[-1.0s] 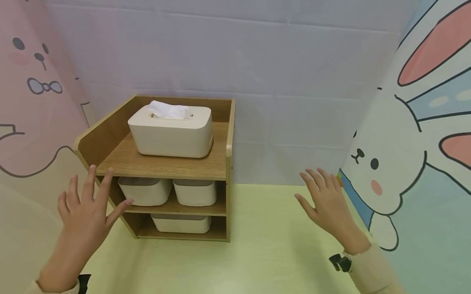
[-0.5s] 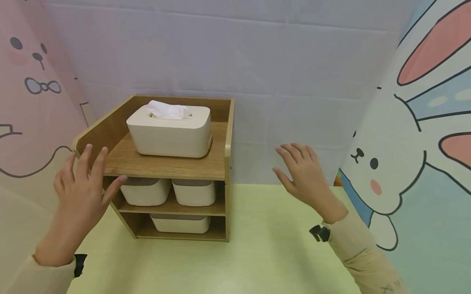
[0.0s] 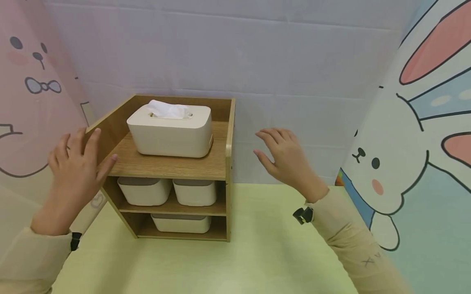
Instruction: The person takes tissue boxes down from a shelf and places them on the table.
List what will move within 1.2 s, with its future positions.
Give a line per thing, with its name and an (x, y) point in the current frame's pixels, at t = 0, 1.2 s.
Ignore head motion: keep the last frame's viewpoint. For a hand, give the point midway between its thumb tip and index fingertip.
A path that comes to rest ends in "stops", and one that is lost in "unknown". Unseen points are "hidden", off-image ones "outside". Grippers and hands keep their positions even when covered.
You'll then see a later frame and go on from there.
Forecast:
left hand: (106, 142) (103, 128)
right hand: (255, 143) (194, 124)

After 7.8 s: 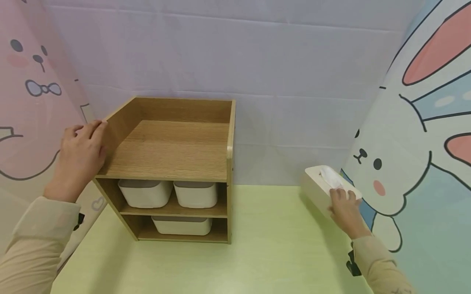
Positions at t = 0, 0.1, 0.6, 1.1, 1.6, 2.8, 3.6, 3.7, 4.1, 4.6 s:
white tissue box: (329, 190) (331, 193) (336, 202) (339, 206) stops
right hand: (329, 199) (330, 202) (335, 211) (334, 216) (333, 220) (296, 199) (250, 211) (245, 214) (230, 226) (214, 227)

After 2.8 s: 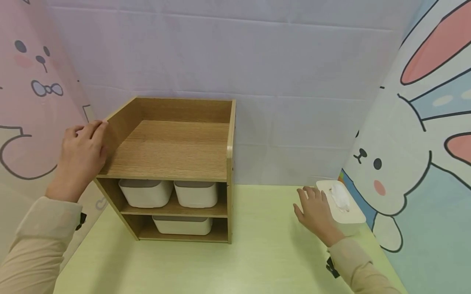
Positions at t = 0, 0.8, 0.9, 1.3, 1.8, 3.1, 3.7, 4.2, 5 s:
right hand: (296, 198) (250, 210) (245, 213) (229, 224) (214, 225) (195, 195) (192, 192) (195, 198) (198, 201)

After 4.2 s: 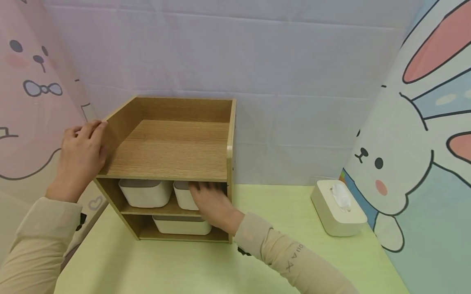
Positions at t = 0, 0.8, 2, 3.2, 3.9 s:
white tissue box: (195, 196) (195, 199) (196, 206) (199, 216) (208, 225)
right hand: (195, 198) (198, 201) (198, 211) (213, 231) (228, 246)

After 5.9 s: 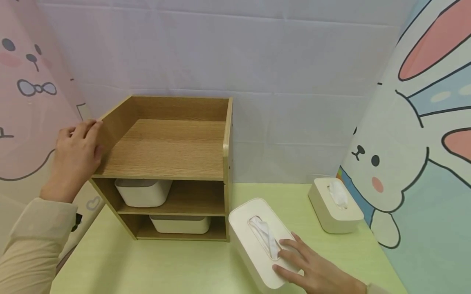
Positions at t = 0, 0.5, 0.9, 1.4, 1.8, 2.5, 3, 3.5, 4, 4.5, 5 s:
white tissue box: (263, 243) (273, 234) (283, 224) (292, 215) (296, 210) (299, 206) (300, 202) stops
right hand: (280, 283) (285, 256) (289, 244) (295, 232) (296, 224) (300, 221) (301, 216) (300, 214) (296, 209) (284, 208) (267, 215)

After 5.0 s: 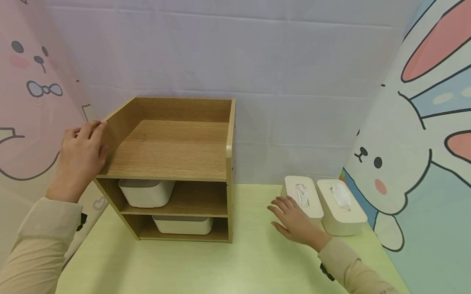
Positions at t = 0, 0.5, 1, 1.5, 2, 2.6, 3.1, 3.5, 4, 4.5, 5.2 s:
right hand: (269, 216) (250, 232) (232, 248) (212, 251) (190, 237) (172, 206) (158, 194) (152, 193) stops

